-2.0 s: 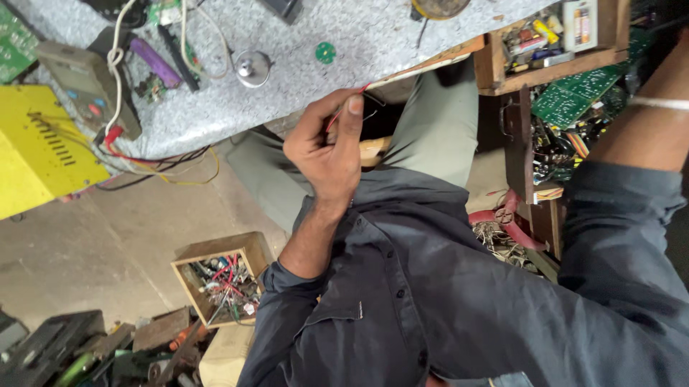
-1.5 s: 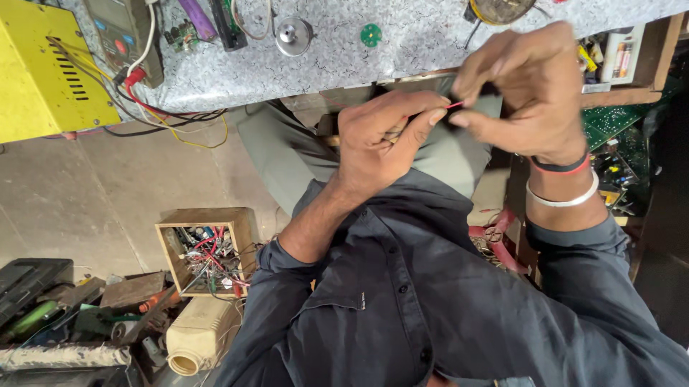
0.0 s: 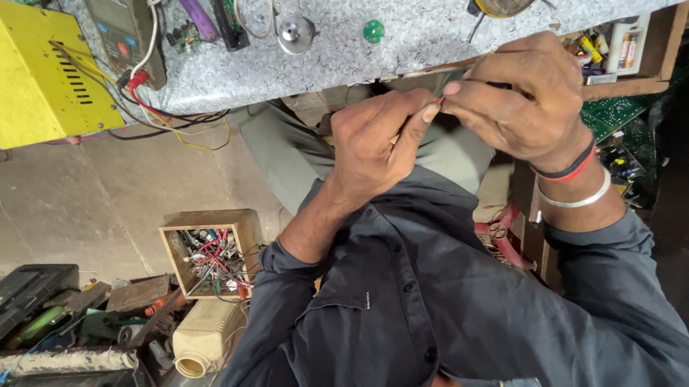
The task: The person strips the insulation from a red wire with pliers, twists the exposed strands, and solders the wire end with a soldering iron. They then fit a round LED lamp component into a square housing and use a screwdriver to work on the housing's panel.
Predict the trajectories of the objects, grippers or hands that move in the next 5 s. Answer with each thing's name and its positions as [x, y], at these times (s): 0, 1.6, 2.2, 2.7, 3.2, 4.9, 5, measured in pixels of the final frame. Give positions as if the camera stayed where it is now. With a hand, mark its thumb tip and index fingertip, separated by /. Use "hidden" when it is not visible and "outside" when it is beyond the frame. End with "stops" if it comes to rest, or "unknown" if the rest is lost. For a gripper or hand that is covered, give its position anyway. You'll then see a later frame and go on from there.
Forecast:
thin red and black wire pair: [440, 101] [447, 102] [386, 105] [356, 109] [330, 77] [372, 83] [385, 78]
left hand: [434, 105]/[430, 98] [440, 112]/[436, 97] [409, 99]/[404, 92] [385, 96]/[380, 89] [358, 63]/[361, 64] [393, 67]/[404, 77] [403, 63]/[417, 74]
right hand: [440, 101]/[447, 92] [449, 105]/[462, 94] unknown

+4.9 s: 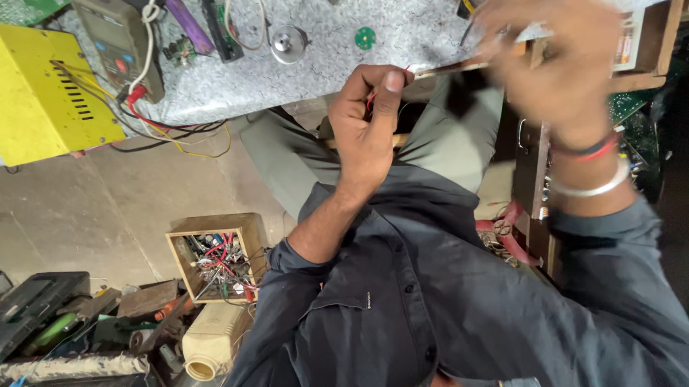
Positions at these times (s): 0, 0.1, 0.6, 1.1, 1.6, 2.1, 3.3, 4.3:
thin red and black wire pair: [372, 95] [384, 90] [379, 90] [477, 20] hidden hidden hidden [376, 80]
round flux tin: [496, 10] [496, 10] [498, 16] [500, 22] [496, 17] [490, 16] stops
left hand: [392, 79]/[404, 87] [402, 74]/[415, 84] [411, 73]/[413, 69] [467, 31]/[467, 11] [489, 0]/outside outside outside outside
right hand: [462, 58]/[470, 33] [448, 84]/[454, 54] [494, 55]/[495, 55] [488, 51]/outside [481, 53]/outside [483, 54]/outside [475, 54]/outside [466, 54]/outside

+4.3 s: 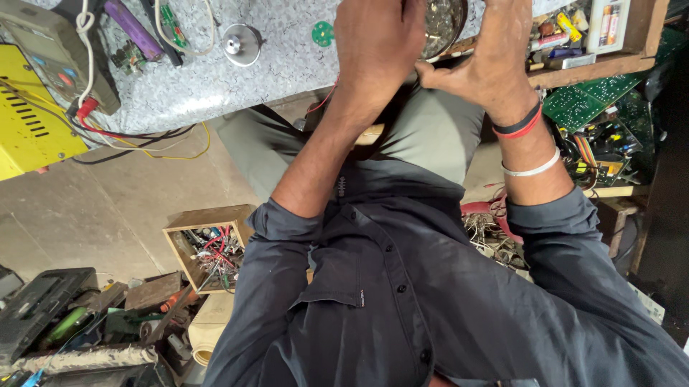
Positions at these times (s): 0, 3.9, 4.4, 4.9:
thin red and black wire pair: [321, 102] hidden [498, 153] [343, 205]
round flux tin: [441, 24] [415, 24] stops
red-handled soldering iron: hidden outside outside [413, 128]
small white spool of solder wire: hidden hidden [522, 88] [351, 167]
right hand: [424, 65]/outside outside [640, 123]/[688, 94] [388, 168]/[407, 165]

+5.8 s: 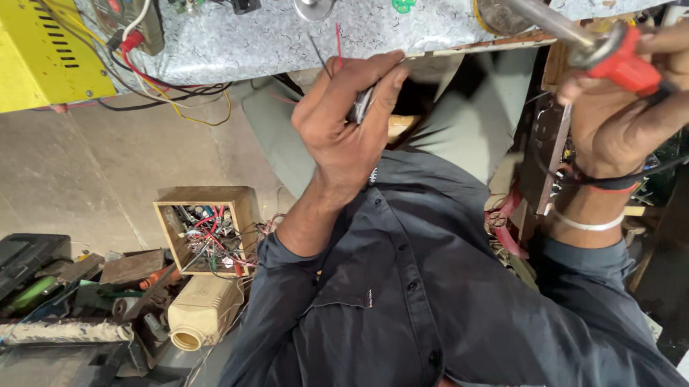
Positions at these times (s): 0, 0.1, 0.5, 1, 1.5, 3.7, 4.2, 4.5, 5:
thin red and black wire pair: [338, 48] [361, 36] [439, 22] [463, 4] outside hidden hidden hidden outside
red-handled soldering iron: [614, 54] [627, 60] [629, 68] [642, 57] [640, 55] outside outside outside outside
small white spool of solder wire: [363, 104] [382, 96] [445, 94] [466, 74] [470, 68] hidden hidden hidden outside
left hand: [404, 74]/[395, 56] [421, 62]/[413, 44] [486, 47]/[492, 19] [501, 29]/outside [504, 23]/outside unknown
right hand: [682, 105]/[643, 49] [677, 88]/[651, 54] [665, 89]/[658, 60] [672, 77]/[675, 43] [673, 74]/[673, 43] outside outside outside outside

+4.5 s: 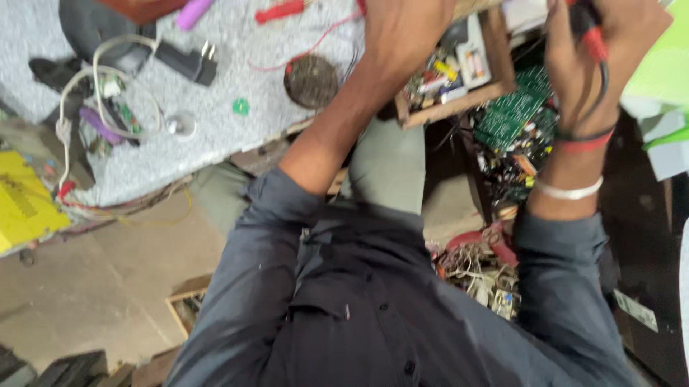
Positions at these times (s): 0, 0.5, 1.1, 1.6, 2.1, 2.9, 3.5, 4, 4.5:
thin red and black wire pair: hidden [257, 31] [211, 102] [208, 93] [213, 88] [219, 80] [136, 116] [77, 143] [112, 143]
red-handled soldering iron: [584, 19] [516, 105] [437, 100] [431, 95] [432, 93] [432, 93] [443, 76] [433, 72] [358, 111]
small white spool of solder wire: hidden [283, 93] [225, 155] [223, 145] [228, 141] [232, 134] hidden hidden hidden
right hand: [569, 16]/[586, 11] [558, 105]/[529, 112] [468, 94]/[447, 116] [464, 89]/[439, 107] [465, 85]/[441, 105] [464, 87]/[441, 103] [473, 68]/[448, 75] [462, 60]/[441, 69] [372, 135]/[366, 99]

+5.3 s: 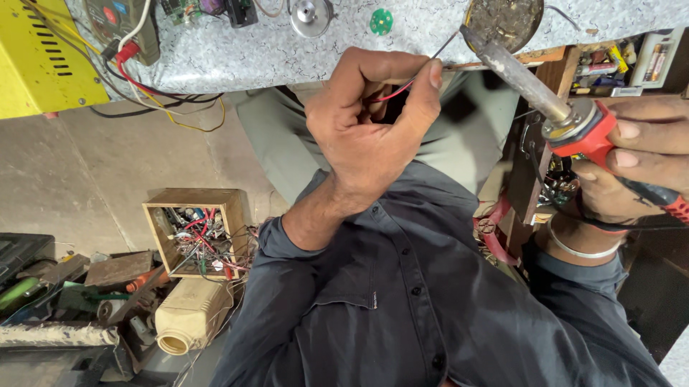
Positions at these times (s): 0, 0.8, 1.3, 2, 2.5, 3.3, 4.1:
thin red and black wire pair: [403, 88] [422, 64] [464, 46] [463, 43] [370, 49] [328, 52] [339, 22]
red-handled soldering iron: [581, 129] [633, 127] [614, 128] [607, 123] [633, 97] [588, 64] [547, 55]
left hand: [433, 70]/[415, 77] [450, 58]/[442, 52] [451, 64]/[445, 46] [449, 58]/[442, 45] [388, 46]/[373, 39] [353, 32]/[352, 37] [354, 8]/[339, 19]
right hand: [576, 161]/[605, 146] [644, 154]/[650, 131] [612, 144]/[630, 126] [609, 146]/[631, 133] [645, 138]/[661, 88] [599, 102]/[611, 56] [561, 94]/[586, 68]

